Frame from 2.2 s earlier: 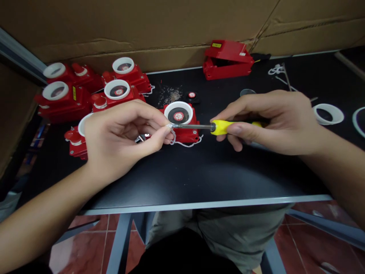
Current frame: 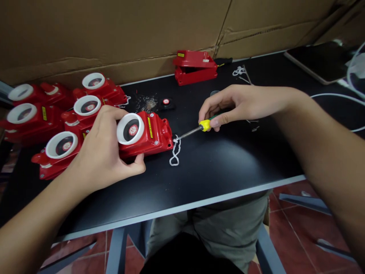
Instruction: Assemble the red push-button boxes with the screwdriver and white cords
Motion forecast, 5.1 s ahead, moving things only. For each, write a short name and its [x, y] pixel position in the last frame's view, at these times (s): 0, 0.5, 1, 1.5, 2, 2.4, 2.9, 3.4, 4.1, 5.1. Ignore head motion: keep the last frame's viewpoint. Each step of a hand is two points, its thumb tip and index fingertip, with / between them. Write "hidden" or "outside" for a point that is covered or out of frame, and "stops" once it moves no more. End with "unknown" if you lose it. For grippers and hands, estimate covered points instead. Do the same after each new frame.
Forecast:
red push-button box with white ring: [138, 135] [139, 136] [142, 138] [146, 136] stops
left hand: [139, 153]/[134, 125] [139, 153]/[136, 125] [141, 152]/[139, 125] [147, 153]/[139, 124] [155, 151]/[137, 123] stops
right hand: [209, 131]/[202, 128] [206, 132]/[201, 129] [203, 134]/[201, 131] [200, 137]/[198, 129] [197, 132]/[198, 128] [201, 139]/[199, 126] [199, 131]/[199, 123] [200, 140]/[198, 127] [196, 128]/[193, 128] [199, 136]/[195, 129]

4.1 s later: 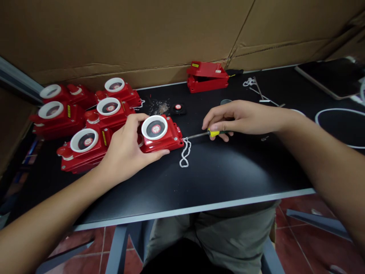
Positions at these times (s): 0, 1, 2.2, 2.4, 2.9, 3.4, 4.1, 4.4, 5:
yellow and green screwdriver: [214, 132] [214, 131] [213, 126] stops
right hand: [207, 133]/[203, 132] [210, 140]/[205, 134] [212, 137]/[212, 126] [211, 135]/[211, 122] [211, 140]/[210, 128] [211, 135]/[209, 123] [212, 139]/[213, 124] [211, 133]/[208, 122] [211, 140]/[207, 126]

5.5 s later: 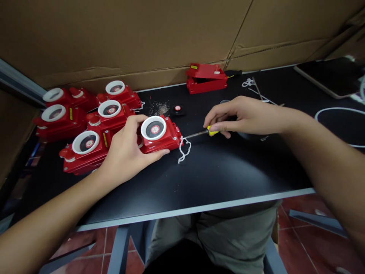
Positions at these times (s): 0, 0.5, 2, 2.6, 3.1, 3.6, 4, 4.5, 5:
right hand: [208, 135]/[206, 132] [212, 137]/[210, 123] [211, 140]/[210, 128] [211, 140]/[211, 129] [211, 138]/[210, 128] [211, 139]/[210, 128] [210, 135]/[208, 129] [211, 137]/[209, 125] [212, 140]/[209, 130]

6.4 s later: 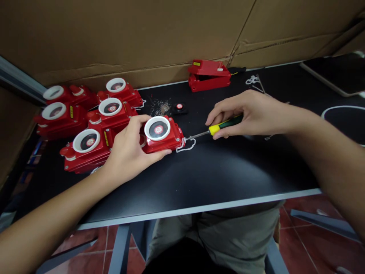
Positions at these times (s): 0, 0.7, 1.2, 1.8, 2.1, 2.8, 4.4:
yellow and green screwdriver: [214, 130] [217, 133] [220, 136] [223, 140] [233, 136] [215, 118] [215, 118]
red push-button box with white ring: [159, 135] [161, 137] [163, 139] [166, 141] [162, 137] [155, 133] hidden
small T-shaped metal hammer: [262, 85] [262, 85] [262, 85] [262, 85] [262, 85] hidden [313, 3]
left hand: [166, 150]/[152, 123] [167, 150]/[155, 124] [169, 153]/[158, 126] [170, 156]/[161, 128] [166, 151]/[156, 125] [177, 159]/[188, 153] unknown
right hand: [212, 141]/[209, 130] [217, 140]/[211, 142] [221, 140]/[216, 146] [224, 145]/[220, 145] [232, 142]/[230, 139] [232, 88]/[229, 89] [273, 42]/[243, 66]

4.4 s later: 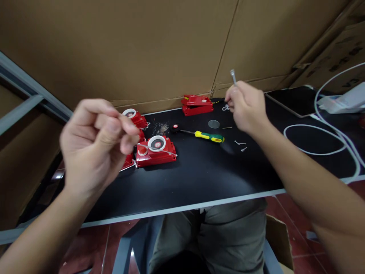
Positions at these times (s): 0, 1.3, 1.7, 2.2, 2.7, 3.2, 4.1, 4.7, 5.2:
white cord: [170, 154] [170, 154] [170, 154] [170, 154] [170, 154] [170, 154] [164, 165] [170, 160] [168, 175]
small T-shaped metal hammer: [234, 81] [182, 154] [182, 157] [182, 158] [181, 159] [182, 158] [181, 169] [180, 179] [183, 173]
left hand: [127, 117]/[119, 119] [173, 158]/[168, 159] [171, 156]/[163, 155] [171, 157]/[162, 155] [171, 158]/[164, 157] [173, 162]/[177, 155] [166, 175]/[170, 178] [166, 177]/[169, 186] [168, 188]/[169, 185]
right hand: [231, 90]/[218, 100] [182, 157]/[178, 162] [183, 159]/[178, 163] [182, 159]/[178, 163] [182, 161]/[177, 163] [184, 159]/[180, 163] [183, 167]/[187, 170] [183, 176]/[189, 179] [186, 170]/[194, 173]

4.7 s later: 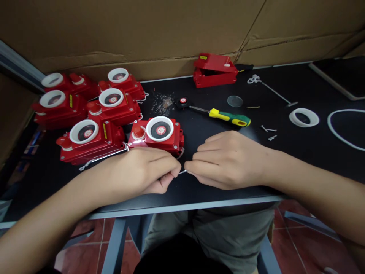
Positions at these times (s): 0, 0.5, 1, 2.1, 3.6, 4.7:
white cord: [181, 155] [171, 172] [176, 165] [173, 158] stops
small T-shaped metal hammer: [184, 171] [189, 164] [198, 150] [192, 155] [190, 154] [191, 150]
left hand: [166, 170]/[170, 182] [168, 181]/[169, 177] [164, 171]/[165, 177] [170, 159]/[162, 164] [173, 156]/[169, 158] [183, 152]/[169, 156]
right hand: [191, 170]/[197, 172] [195, 162]/[203, 165] [197, 153]/[198, 158] [192, 161]/[184, 172] [191, 162]/[183, 168] [193, 155]/[183, 161]

